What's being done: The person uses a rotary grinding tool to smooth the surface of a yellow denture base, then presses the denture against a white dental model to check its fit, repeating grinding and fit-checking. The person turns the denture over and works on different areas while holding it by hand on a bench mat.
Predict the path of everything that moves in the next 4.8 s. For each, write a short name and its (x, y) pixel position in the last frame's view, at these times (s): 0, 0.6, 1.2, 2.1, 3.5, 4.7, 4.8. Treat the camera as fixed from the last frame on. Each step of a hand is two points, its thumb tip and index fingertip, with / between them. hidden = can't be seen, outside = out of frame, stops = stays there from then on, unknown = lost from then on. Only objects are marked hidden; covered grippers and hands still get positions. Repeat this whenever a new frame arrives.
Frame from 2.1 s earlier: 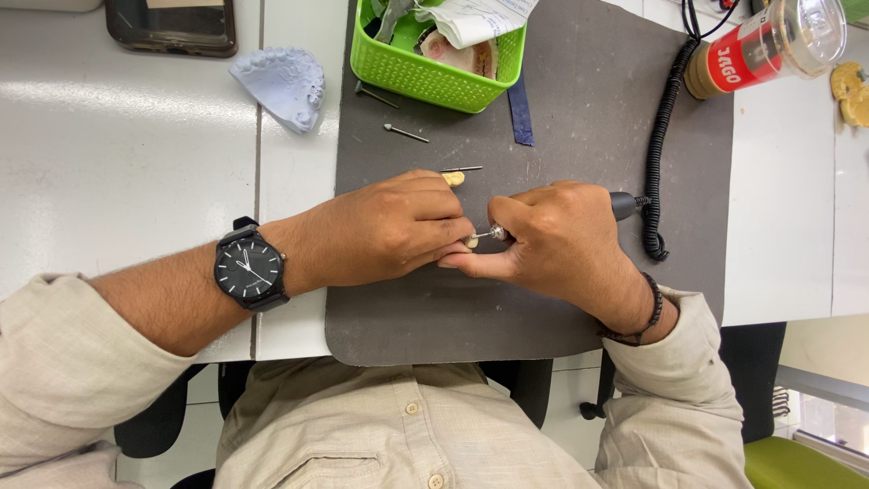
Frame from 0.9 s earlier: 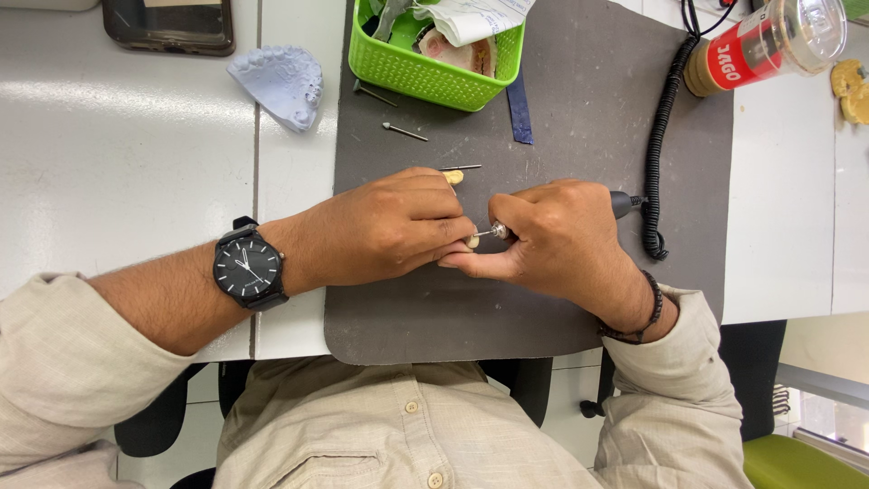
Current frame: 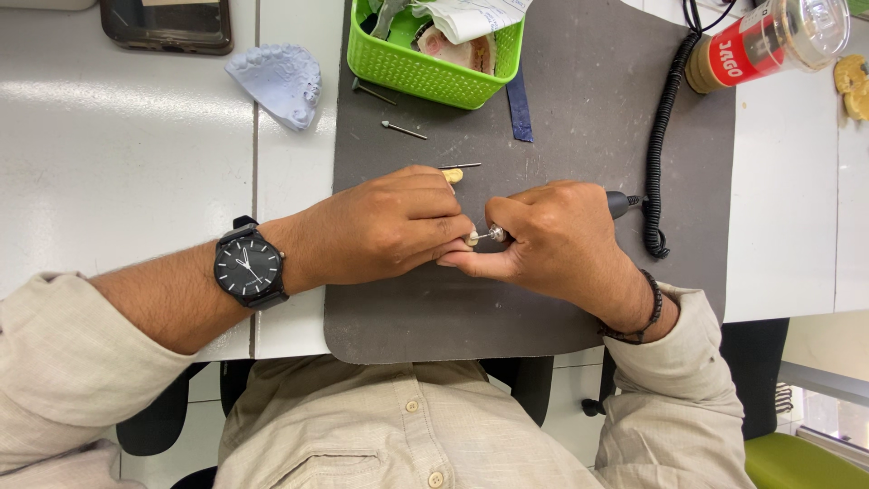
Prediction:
black rotary grinding handpiece: (569, 217) (573, 235) (564, 202) (540, 162) (611, 115) stops
yellow dental arch model: (452, 177) (452, 177) (452, 177) (452, 177) (444, 189) (505, 118) (508, 123)
small off-white dental bridge: (471, 238) (482, 258) (471, 219) (433, 175) hidden (497, 163) (498, 167)
left hand: (453, 271)/(461, 251) (472, 286)/(479, 267) (456, 232)/(464, 215) (427, 181)/(417, 171) (453, 245)/(479, 143) (479, 184)/(483, 145) (480, 186)/(485, 148)
right hand: (445, 275)/(519, 250) (459, 289)/(526, 266) (444, 242)/(509, 218) (506, 163)/(517, 136) (453, 225)/(454, 207) (500, 175)/(507, 157) (499, 179)/(508, 161)

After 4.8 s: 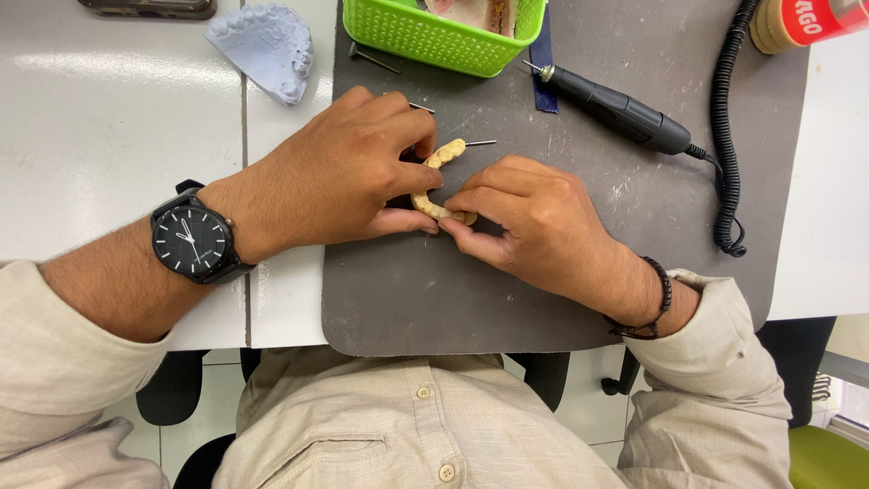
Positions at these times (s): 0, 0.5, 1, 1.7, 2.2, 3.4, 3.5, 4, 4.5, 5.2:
yellow dental arch model: (422, 192) (409, 223) (396, 246) (386, 259) (389, 268) (401, 287) (395, 297) (377, 317) (367, 322) (364, 296)
small off-white dental bridge: (445, 213) (431, 240) hidden hidden (402, 283) (387, 276) (384, 285) (375, 316) (366, 315) (358, 283)
left hand: (426, 234)/(431, 187) (417, 261)/(421, 213) (408, 276)/(413, 234) (394, 280)/(400, 241) (387, 283)/(421, 245) (365, 307)/(396, 254) (359, 315)/(387, 268) (337, 345)/(342, 330) (330, 344)/(332, 330) (326, 299)/(320, 291)
right hand: (447, 226)/(456, 208) (447, 267)/(448, 249) (430, 296)/(429, 268) (417, 305)/(415, 278) (423, 281)/(429, 263) (405, 295)/(403, 266) (398, 308)/(394, 275) (387, 340)/(385, 296) (379, 345)/(376, 298) (386, 315)/(364, 267)

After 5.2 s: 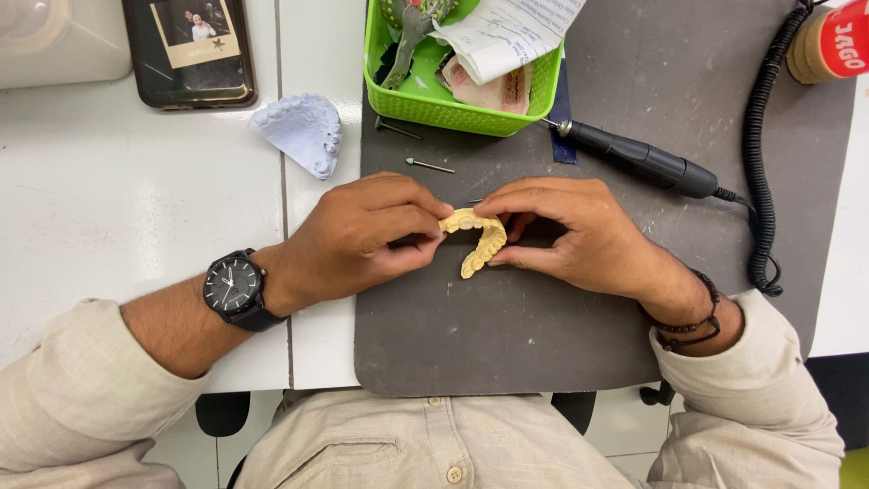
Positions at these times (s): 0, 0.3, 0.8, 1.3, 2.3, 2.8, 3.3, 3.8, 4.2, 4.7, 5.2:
yellow dental arch model: (489, 230) (488, 218) (487, 218) (486, 213) (477, 218) (478, 218) (481, 213) (474, 213) (456, 214) (416, 242) (395, 243)
small off-white dental bridge: (468, 224) (467, 210) (463, 209) (461, 203) (450, 212) (451, 209) (453, 199) (445, 202) (431, 233) (413, 271) (407, 266)
left hand: (433, 241)/(431, 230) (433, 229)/(430, 219) (428, 232)/(428, 219) (428, 228)/(427, 213) (421, 239)/(415, 227) (422, 239)/(415, 226) (418, 227)/(414, 204) (414, 231)/(416, 197) (422, 282)/(427, 237) (431, 310)/(426, 229) (420, 303)/(382, 246)
right hand: (495, 261)/(477, 206) (498, 252)/(477, 195) (498, 253)/(477, 191) (499, 254)/(473, 187) (491, 252)/(465, 197) (494, 257)/(468, 195) (508, 251)/(479, 184) (502, 247)/(473, 182) (497, 230)/(467, 195) (456, 244)/(456, 209) (444, 285)/(440, 264)

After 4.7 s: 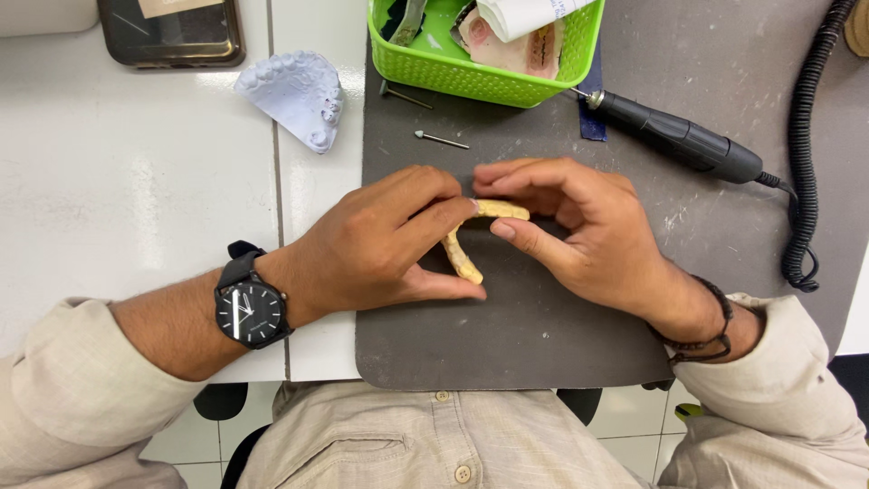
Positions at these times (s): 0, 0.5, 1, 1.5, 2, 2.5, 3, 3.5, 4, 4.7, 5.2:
yellow dental arch model: (460, 224) (435, 225) (438, 242) (435, 249) (455, 261) (486, 278) (485, 276) (482, 278) (482, 278) (468, 250) (483, 257)
small off-white dental bridge: (458, 254) (448, 249) (456, 271) (456, 276) (470, 281) (510, 271) (510, 270) (509, 271) (508, 271) (496, 259) (512, 252)
left hand: (475, 295)/(474, 210) (461, 287)/(424, 228) (440, 295)/(412, 273) (440, 297)/(420, 285) (450, 308)/(446, 266) (450, 296)/(464, 240) (451, 292)/(469, 233) (450, 290)/(464, 232) (447, 291)/(467, 230) (441, 249)/(496, 174) (456, 268)/(474, 201)
right hand: (502, 226)/(504, 189) (486, 269)/(483, 247) (492, 291)/(489, 268) (493, 291)/(489, 266) (507, 288)/(501, 266) (546, 263)/(527, 242) (544, 257)/(528, 239) (545, 256)/(528, 240) (546, 258)/(527, 240) (536, 262)/(530, 242) (546, 245)/(537, 223)

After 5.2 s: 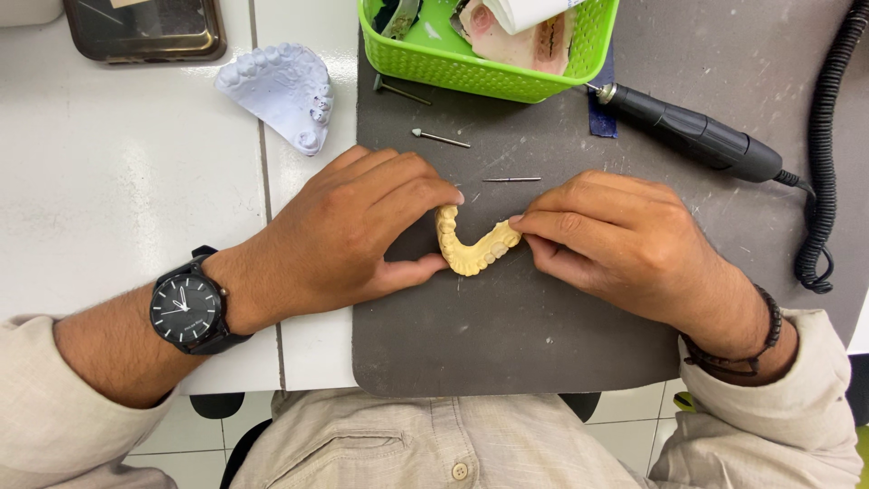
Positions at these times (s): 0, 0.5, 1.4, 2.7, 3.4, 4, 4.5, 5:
yellow dental arch model: (466, 258) (465, 256) (451, 236) (453, 242) (449, 238) (446, 237) (459, 212) (484, 217)
small off-white dental bridge: (496, 253) (495, 251) (476, 250) (477, 257) (475, 251) (472, 251) (461, 244) (462, 240)
left hand: (439, 268)/(456, 201) (440, 268)/(456, 198) (439, 260)/(489, 166) (441, 267)/(493, 180) (439, 259)/(486, 171) (434, 259)/(480, 173) (449, 302)/(497, 157) (445, 278)/(502, 179)
right hand: (531, 244)/(521, 223) (530, 242)/(521, 220) (519, 255)/(518, 240) (515, 268)/(502, 247) (514, 266)/(514, 234) (511, 265)/(511, 233) (516, 234)/(522, 198) (511, 241)/(514, 200)

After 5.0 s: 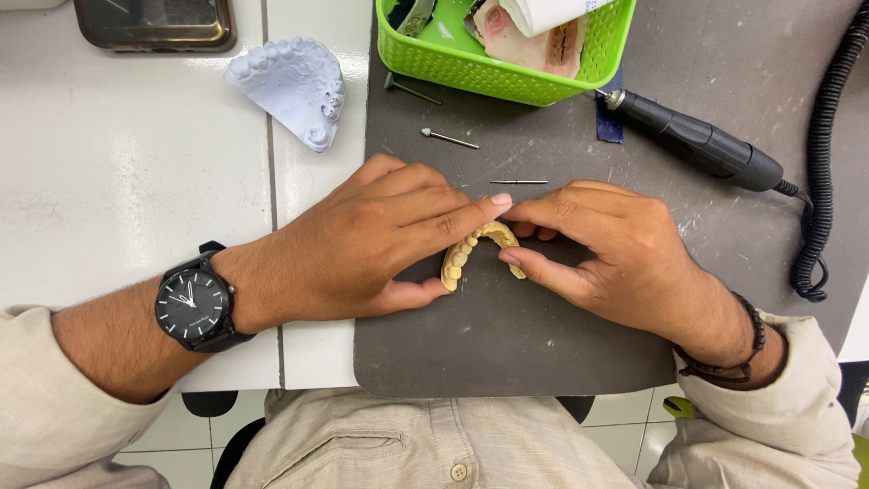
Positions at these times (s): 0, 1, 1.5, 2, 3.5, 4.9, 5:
yellow dental arch model: (485, 232) (498, 218) (500, 203) (497, 168) (504, 166) (469, 174) (468, 176)
small off-white dental bridge: (462, 254) (475, 211) (483, 194) (478, 157) (482, 157) (465, 206) (464, 208)
left hand: (444, 291)/(504, 197) (433, 237)/(498, 164) (438, 205)/(469, 168) (442, 175)/(460, 134) (445, 182)/(463, 139) (452, 250)/(481, 153) (453, 243)/(480, 153)
right hand: (510, 257)/(514, 217) (508, 253)/(506, 199) (502, 237)/(506, 182) (510, 191)/(499, 144) (519, 181)/(505, 144) (511, 176)/(519, 155) (511, 179)/(525, 161)

